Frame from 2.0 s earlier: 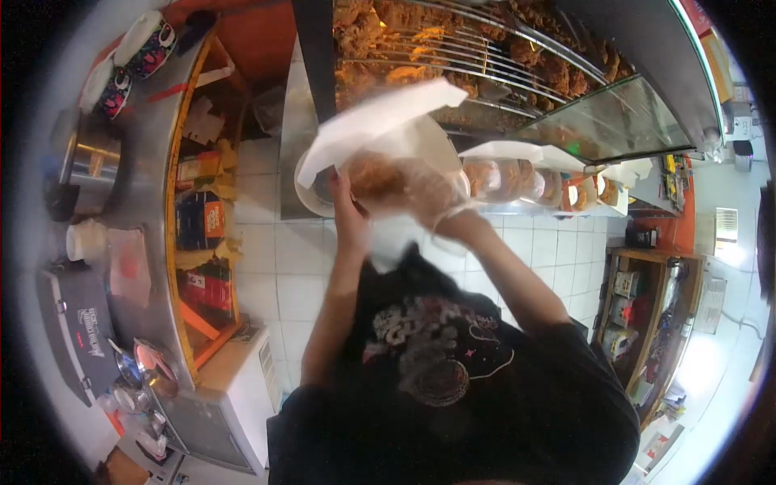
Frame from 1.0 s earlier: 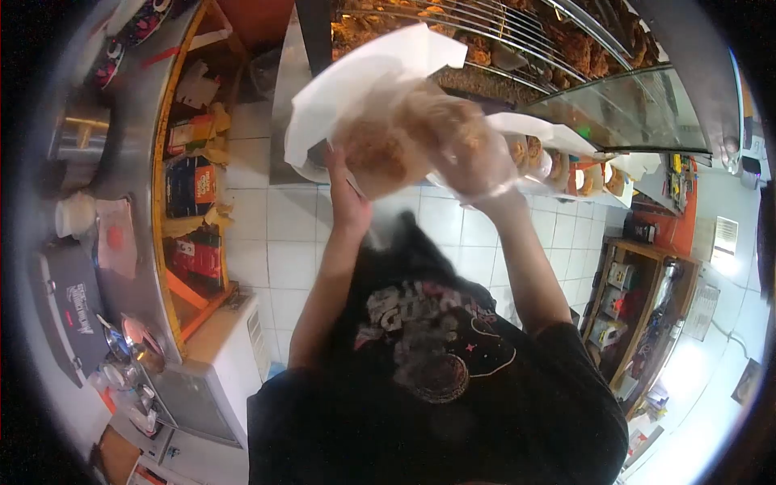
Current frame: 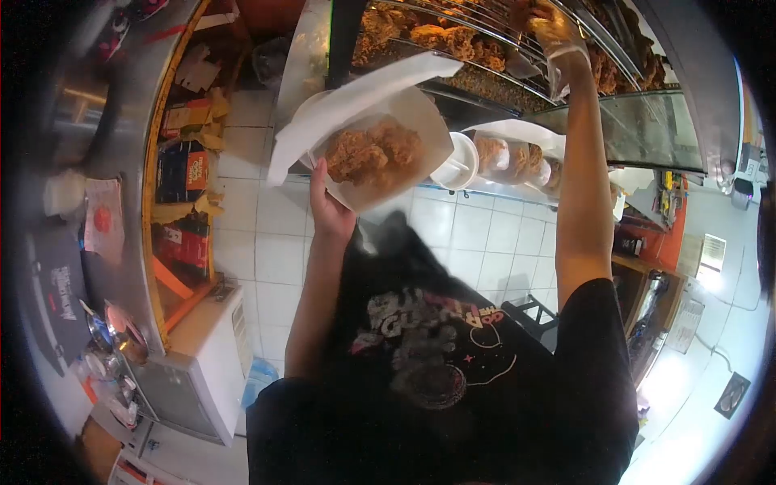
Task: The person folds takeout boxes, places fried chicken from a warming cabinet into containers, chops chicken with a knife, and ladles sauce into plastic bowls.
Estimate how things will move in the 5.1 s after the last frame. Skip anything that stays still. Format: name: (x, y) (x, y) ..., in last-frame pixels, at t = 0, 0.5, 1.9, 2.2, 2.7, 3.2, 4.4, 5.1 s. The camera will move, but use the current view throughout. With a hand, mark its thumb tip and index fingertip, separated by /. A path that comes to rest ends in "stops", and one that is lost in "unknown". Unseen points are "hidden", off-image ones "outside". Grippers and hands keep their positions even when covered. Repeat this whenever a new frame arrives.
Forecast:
white takeout box: (372, 139) (365, 140) (370, 143) (382, 135) (432, 162) (447, 202) (567, 196) (623, 189)
fried chicken piece: (354, 156) (357, 162) (345, 167) (365, 163) (407, 170) (422, 223) hidden (613, 201)
fried chicken piece: (399, 144) (393, 150) (384, 155) (411, 167) (455, 189) (459, 223) hidden (626, 202)
fried chicken piece: (533, 17) (535, 78) (401, 118) (433, 123) (484, 134) (480, 171) (595, 186) (633, 171)
fried chicken piece: hidden hidden (518, 35) (492, 89) (458, 156) (452, 195) hidden (628, 185)
sliding glass cabinet door: (640, 129) (640, 129) (640, 129) (640, 129) (623, 122) (655, 138) (647, 146) (647, 146)
left hand: (319, 161)/(335, 141) (318, 170)/(335, 145) (319, 180)/(331, 154) (354, 168)/(362, 139) (460, 210)/(425, 173) (475, 246)/(442, 217) (575, 236)/(569, 215) (632, 207)/(625, 194)
right hand: (534, 26)/(542, 9) (549, 90)/(537, 60) (508, 55)/(516, 37) (429, 152)/(410, 127) (663, 164)/(670, 170) (657, 131)/(681, 140) (614, 233)/(620, 208) (630, 175)/(629, 172)

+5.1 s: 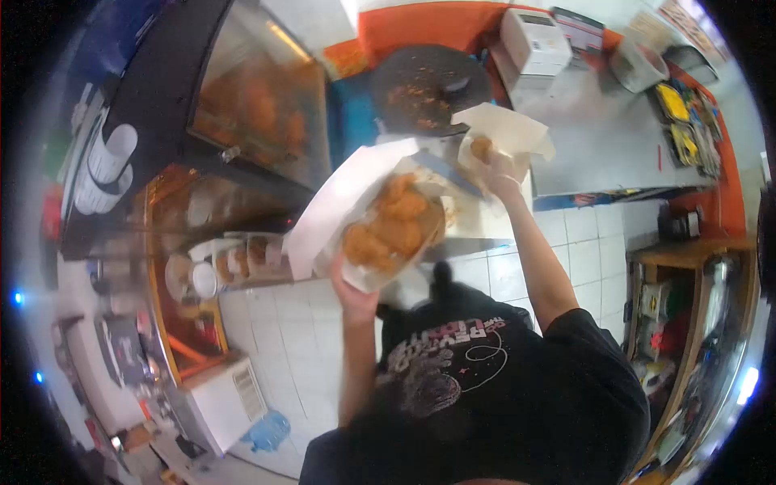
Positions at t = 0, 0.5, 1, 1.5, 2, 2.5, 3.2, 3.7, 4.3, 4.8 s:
white takeout box: (372, 218) (374, 221) (374, 206) (358, 150) (383, 150) stops
white takeout box: (500, 143) (500, 143) (500, 143) (501, 158) (492, 161) (460, 147) stops
fried chicken piece: (367, 246) (377, 238) (366, 222) (349, 171) (379, 152) (380, 161) stops
fried chicken piece: (400, 234) (414, 230) (404, 211) (387, 161) (406, 163) stops
fried chicken piece: (481, 148) (476, 148) (476, 148) (471, 154) (469, 159) (438, 159) stops
fried chicken piece: (401, 200) (413, 194) (510, 132) (492, 167) (491, 169) (460, 159) stops
sliding glass cabinet door: (200, 200) (200, 200) (200, 200) (200, 200) (200, 200) (200, 200) (200, 200) (200, 200) (194, 219) (197, 209)
left hand: (336, 256)/(352, 233) (353, 246)/(373, 221) (343, 228)/(360, 207) (323, 166)/(339, 151) (349, 128)/(367, 136) (374, 156)/(363, 151) (429, 200)/(415, 166) (401, 271)/(389, 255) (209, 197)/(180, 192) unknown
right hand: (482, 157)/(491, 150) (422, 191)/(406, 184) (504, 149)/(511, 118) (515, 173)/(528, 162) (522, 178)/(520, 173) (495, 165)/(495, 160) (435, 161)/(443, 133) (439, 174)/(443, 132) (177, 223)/(162, 223) unknown

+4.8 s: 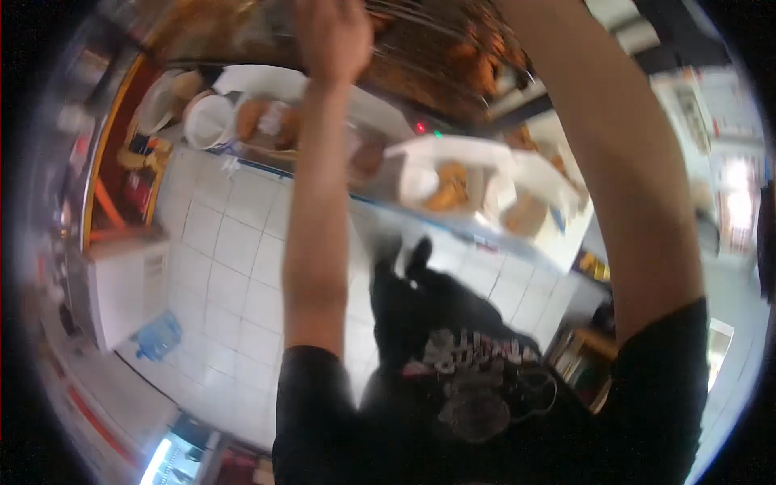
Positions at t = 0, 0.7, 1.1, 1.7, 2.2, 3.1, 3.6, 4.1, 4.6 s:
sliding glass cabinet door: (394, 9) (444, 5) (529, 44) (530, 88) stops
flat fried chicken fillet: hidden (544, 153) (558, 231) (571, 235) stops
long knife with blue handle: hidden hidden hidden (553, 212) (587, 244) (590, 239) (618, 283) stops

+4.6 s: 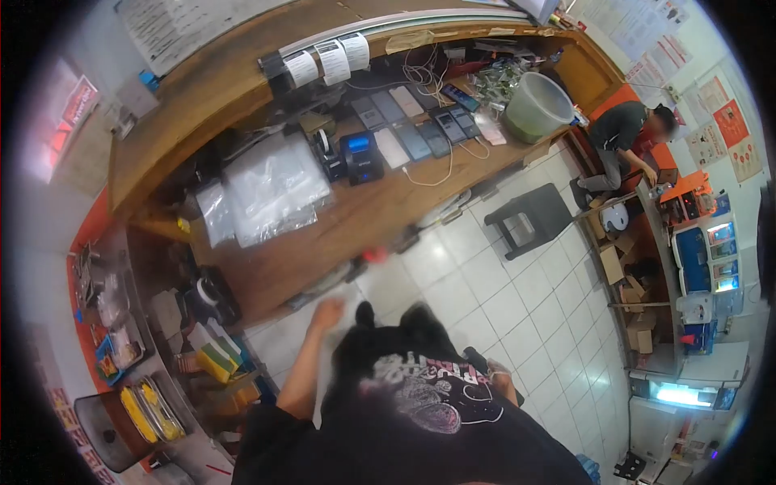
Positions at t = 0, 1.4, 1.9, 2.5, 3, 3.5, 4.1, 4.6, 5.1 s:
left hand: (343, 308)/(341, 306) (398, 127)/(390, 117) (451, 156)/(433, 149) outside outside outside outside stops
right hand: (483, 366)/(479, 366) (517, 195)/(514, 202) (423, 108)/(403, 109) outside outside outside outside outside outside

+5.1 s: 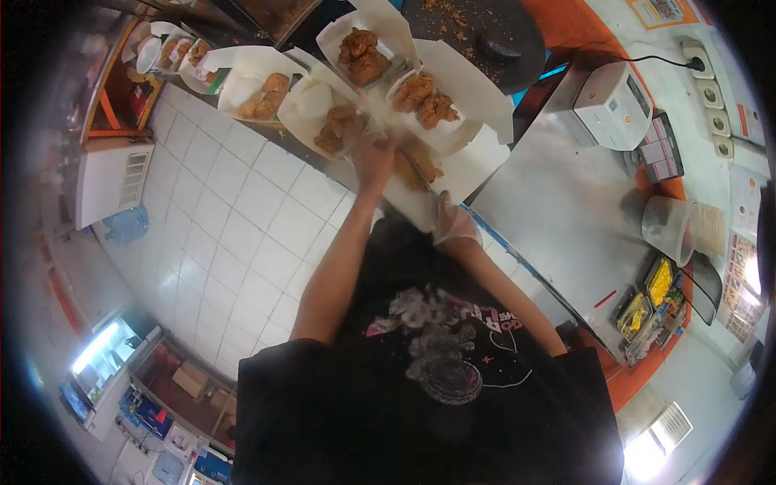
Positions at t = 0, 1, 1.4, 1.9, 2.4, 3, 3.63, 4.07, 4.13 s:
flat fried chicken fillet: (416, 164) (419, 182) stops
long knife with blue handle: (424, 181) (481, 233) (456, 229) (433, 189) (423, 181) (413, 184) (407, 182) (405, 196) (406, 196)
left hand: (395, 140)/(385, 147) (421, 193)/(418, 169) (423, 192)/(414, 170) (414, 193)/(405, 172) (407, 199)/(401, 174) (398, 202)/(395, 178) stops
right hand: (437, 208)/(445, 204) (478, 257)/(486, 259) (456, 246)/(464, 249) (443, 222)/(453, 225) (428, 219)/(437, 217) (424, 216)/(435, 222) (420, 219)/(430, 222) (411, 222)/(423, 223) (412, 219)/(424, 220)

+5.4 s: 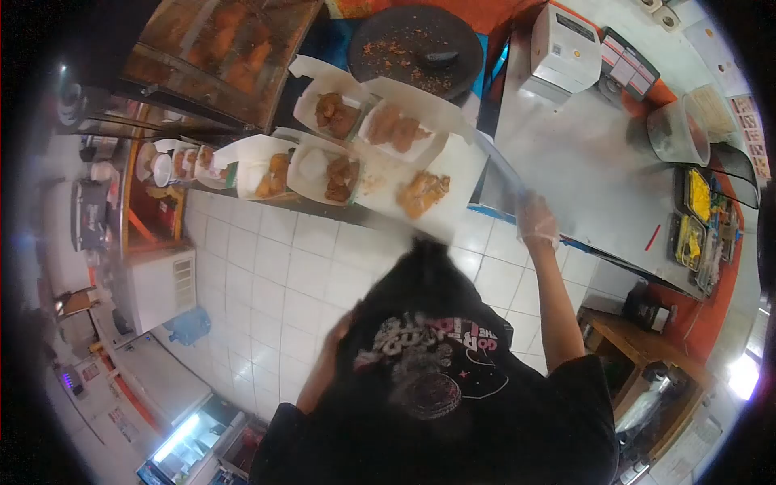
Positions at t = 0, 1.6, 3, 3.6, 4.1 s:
flat fried chicken fillet: (423, 193) hidden (419, 192) (421, 187) (360, 223)
brown paper container: hidden (152, 164) (301, 252) (317, 254) (362, 216)
left hand: (359, 310)/(366, 303) (156, 179)/(154, 180) (270, 247)/(280, 245) (290, 243)/(297, 247) (340, 218)/(346, 199)
right hand: (521, 200)/(528, 196) (395, 268)/(409, 258) (403, 196)/(409, 179) (411, 196)/(410, 182) (348, 229)/(351, 217)

